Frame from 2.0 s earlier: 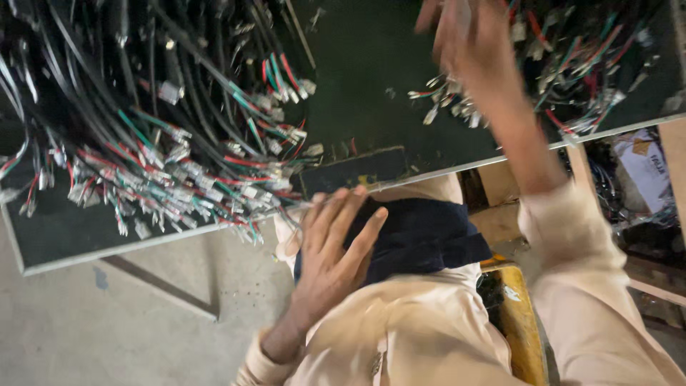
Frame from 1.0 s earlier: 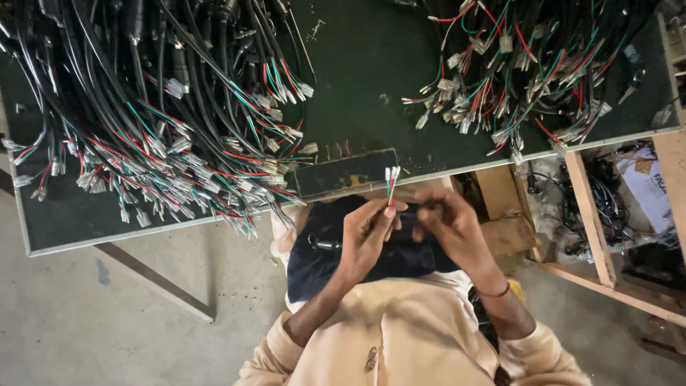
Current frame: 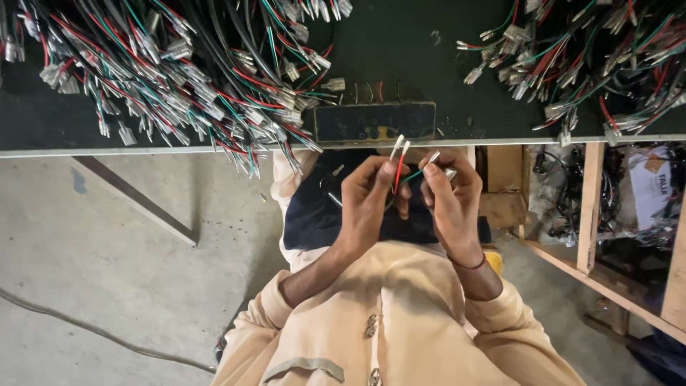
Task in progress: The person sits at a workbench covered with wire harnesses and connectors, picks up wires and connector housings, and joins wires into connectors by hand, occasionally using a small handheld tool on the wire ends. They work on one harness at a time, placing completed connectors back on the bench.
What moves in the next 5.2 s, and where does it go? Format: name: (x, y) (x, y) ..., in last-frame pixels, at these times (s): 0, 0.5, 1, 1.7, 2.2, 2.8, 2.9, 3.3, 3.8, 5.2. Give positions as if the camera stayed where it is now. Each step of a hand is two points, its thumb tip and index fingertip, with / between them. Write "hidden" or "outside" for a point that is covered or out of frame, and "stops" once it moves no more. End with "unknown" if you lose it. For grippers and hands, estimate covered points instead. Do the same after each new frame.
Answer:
black cable harness with colored wires and terminals: (394, 193) (396, 196) (391, 199) (386, 203) (384, 205) (385, 200) stops
left hand: (396, 173)/(408, 174) (396, 180)/(398, 169) (376, 173)/(378, 170) (382, 175)/(387, 177) (378, 179)/(381, 180) (380, 170)/(385, 172) (383, 168)/(387, 171) (384, 164)/(389, 168) stops
right hand: (428, 166)/(425, 164) (414, 167)/(411, 170) (406, 154)/(394, 164) (402, 156)/(394, 165) (400, 163)/(391, 167) (401, 148)/(390, 155) (402, 148)/(391, 154) (400, 149)/(390, 158) (397, 151)/(389, 163) (390, 152)/(383, 162)

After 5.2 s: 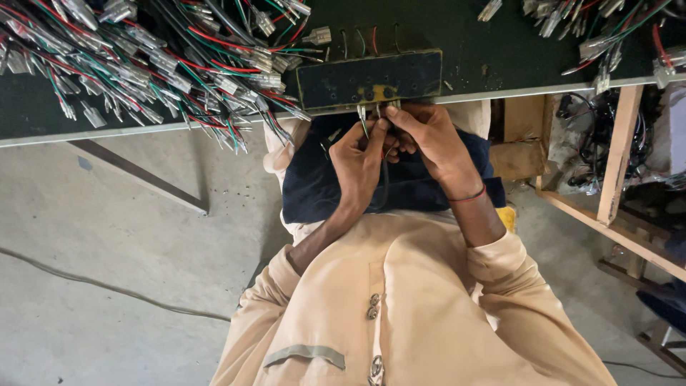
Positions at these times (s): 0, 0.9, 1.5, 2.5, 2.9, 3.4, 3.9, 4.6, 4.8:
left hand: (383, 122)/(390, 127) (365, 126)/(379, 136) (369, 132)/(378, 134) (370, 127)/(368, 130) (367, 123)/(364, 126) (369, 121)/(363, 123) (364, 123)/(361, 124) (367, 126)/(365, 127) (368, 130)/(367, 131)
right hand: (392, 111)/(386, 123) (385, 116)/(379, 124) (386, 123)/(381, 128) (387, 119)/(382, 125) (383, 119)/(379, 124) (384, 119)/(380, 124) (379, 118)/(374, 123) (371, 117)/(371, 122) (373, 119)/(371, 122)

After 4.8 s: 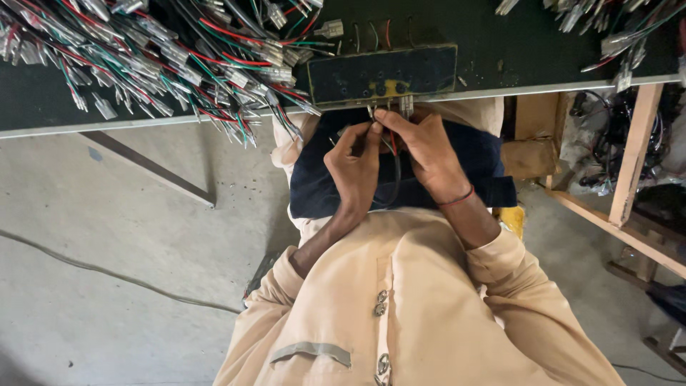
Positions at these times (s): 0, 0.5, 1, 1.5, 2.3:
right hand: (382, 115)/(381, 118) (390, 108)/(386, 113) (395, 117)/(388, 121) (395, 114)/(389, 115) (398, 111)/(391, 112)

